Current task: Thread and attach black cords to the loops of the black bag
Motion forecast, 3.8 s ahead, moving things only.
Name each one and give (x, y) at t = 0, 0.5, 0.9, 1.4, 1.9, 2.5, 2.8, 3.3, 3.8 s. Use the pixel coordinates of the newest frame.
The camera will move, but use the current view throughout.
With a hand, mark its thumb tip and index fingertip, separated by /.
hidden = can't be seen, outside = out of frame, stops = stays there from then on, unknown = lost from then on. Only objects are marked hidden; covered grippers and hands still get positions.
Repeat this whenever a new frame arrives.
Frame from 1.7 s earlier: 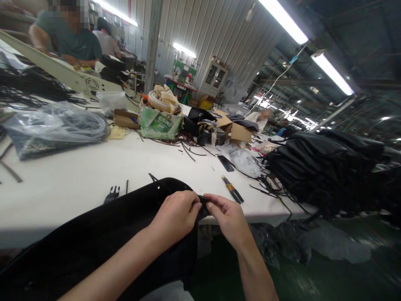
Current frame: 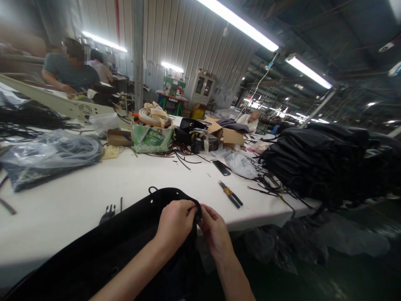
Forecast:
black bag: (122, 251) (134, 257) (131, 251) (133, 259) (131, 261) (131, 263) (132, 263) (130, 273) (121, 271)
black drawstring cord: (199, 211) (228, 201) (220, 204) (207, 208) (206, 211) (202, 208) (178, 193) (166, 186) (176, 195)
left hand: (194, 208)/(196, 220) (174, 194)/(178, 190) (177, 212)/(182, 208) (179, 211)/(185, 207) (176, 203)/(182, 198) (177, 202)/(181, 198) (176, 198)/(182, 202) (157, 196)/(157, 207) (121, 198)/(121, 182)
right hand: (201, 209)/(196, 208) (272, 178)/(268, 187) unknown

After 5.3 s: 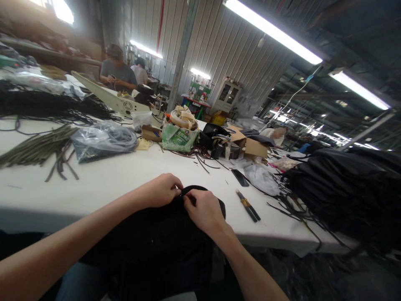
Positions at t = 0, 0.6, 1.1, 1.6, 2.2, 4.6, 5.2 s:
black bag: (154, 247) (151, 247) (153, 242) (160, 235) (157, 256) (157, 218) (178, 196)
black drawstring cord: (182, 194) (175, 189) (160, 179) (158, 178) (154, 221) (168, 93) (201, 182)
left hand: (178, 191)/(183, 193) (171, 189)/(170, 193) (146, 172)/(144, 177) (147, 175)/(152, 176) (137, 227)/(138, 234) unknown
right hand: (187, 197)/(185, 202) (193, 188)/(192, 188) (208, 213)/(206, 212) (168, 187)/(171, 196) (169, 217)/(169, 220) (180, 105)/(178, 112) (214, 149)/(217, 157)

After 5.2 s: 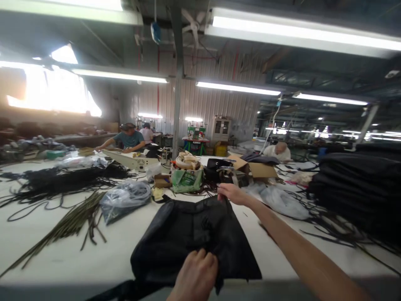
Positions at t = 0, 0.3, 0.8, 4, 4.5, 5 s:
black bag: (194, 238) (198, 253) (196, 248) stops
black drawstring cord: (212, 219) (216, 221) (214, 222) (216, 240) stops
small black cord lock: hidden hidden hidden (154, 198) (188, 242) (204, 264)
left hand: (210, 267)/(215, 265) (236, 285)/(241, 287) (215, 233)/(209, 233) (157, 227)/(147, 216) (189, 262)/(192, 241) (204, 285)/(204, 269)
right hand: (214, 185)/(219, 191) (218, 199)/(219, 207) (224, 218)/(224, 231) (152, 199)/(150, 196) (191, 252)/(180, 234) (206, 276)/(193, 254)

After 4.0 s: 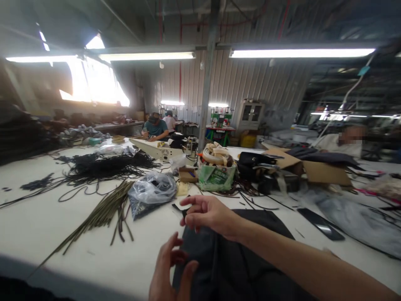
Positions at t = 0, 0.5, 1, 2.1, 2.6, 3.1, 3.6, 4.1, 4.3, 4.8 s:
black drawstring cord: (263, 274) (263, 274) (263, 274) (249, 264) (256, 244) (257, 256) (255, 255) (258, 245) (258, 246) (255, 249)
small black cord lock: (185, 215) outside outside outside (257, 251) (262, 255) (262, 254) (259, 248) stops
left hand: (190, 257)/(176, 235) outside/(247, 300) outside outside/(254, 289) (263, 254)/(255, 247) (269, 257)/(260, 252) (266, 252)/(263, 257) (263, 249)/(258, 249) (264, 251)/(258, 251) (263, 251)/(253, 246)
right hand: (183, 220)/(180, 207) outside/(224, 276) outside (263, 264)/(261, 265) (275, 246)/(268, 241) (273, 255)/(267, 248) (272, 254)/(263, 248) (278, 246)/(270, 240) (274, 247)/(268, 237) (272, 248)/(270, 251)

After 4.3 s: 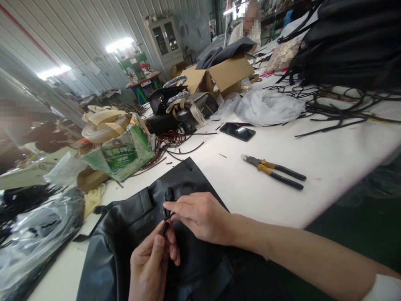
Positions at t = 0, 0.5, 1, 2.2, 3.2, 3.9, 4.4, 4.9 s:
black drawstring cord: (170, 217) (169, 222) (170, 226) (169, 223) (188, 215) (174, 234) (173, 231) (170, 233)
right hand: (174, 218)/(164, 210) (170, 223)/(175, 221) (171, 225)/(174, 224) (167, 236)/(171, 224) (190, 260)/(193, 258) (182, 245)/(164, 244) (170, 235)/(171, 234) (170, 237)/(166, 234)

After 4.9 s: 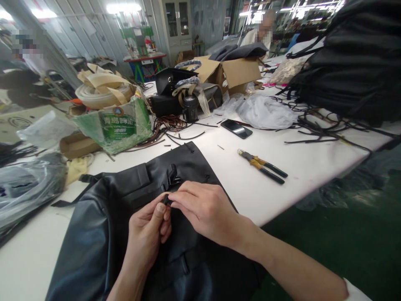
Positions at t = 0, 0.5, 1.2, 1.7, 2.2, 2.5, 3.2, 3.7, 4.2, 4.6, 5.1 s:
black drawstring cord: (173, 201) (172, 198) (181, 188) (178, 192) (181, 191) (181, 190) (183, 188) (182, 187) (184, 187) (181, 191) (175, 216)
small black cord lock: (166, 200) (167, 200) (168, 200) (169, 200) (169, 200) (169, 200) (170, 201) (171, 200) (172, 199) (172, 203) (175, 215)
left hand: (164, 203)/(168, 194) (166, 203)/(169, 195) (168, 204)/(172, 196) (169, 203)/(173, 195) (169, 203)/(172, 195) (170, 204)/(173, 195) (170, 203)/(173, 195) (171, 205)/(173, 195) (157, 200)/(170, 190) (168, 201)/(172, 213) (169, 218)/(174, 224)
right hand: (175, 203)/(169, 201) (173, 202)/(173, 204) (177, 205)/(171, 207) (175, 206)/(170, 210) (179, 204)/(172, 206) (178, 204)/(174, 209) (178, 206)/(175, 210) (176, 205)/(174, 210) (181, 202)/(177, 206) (180, 204)/(174, 206) (174, 225)/(167, 205)

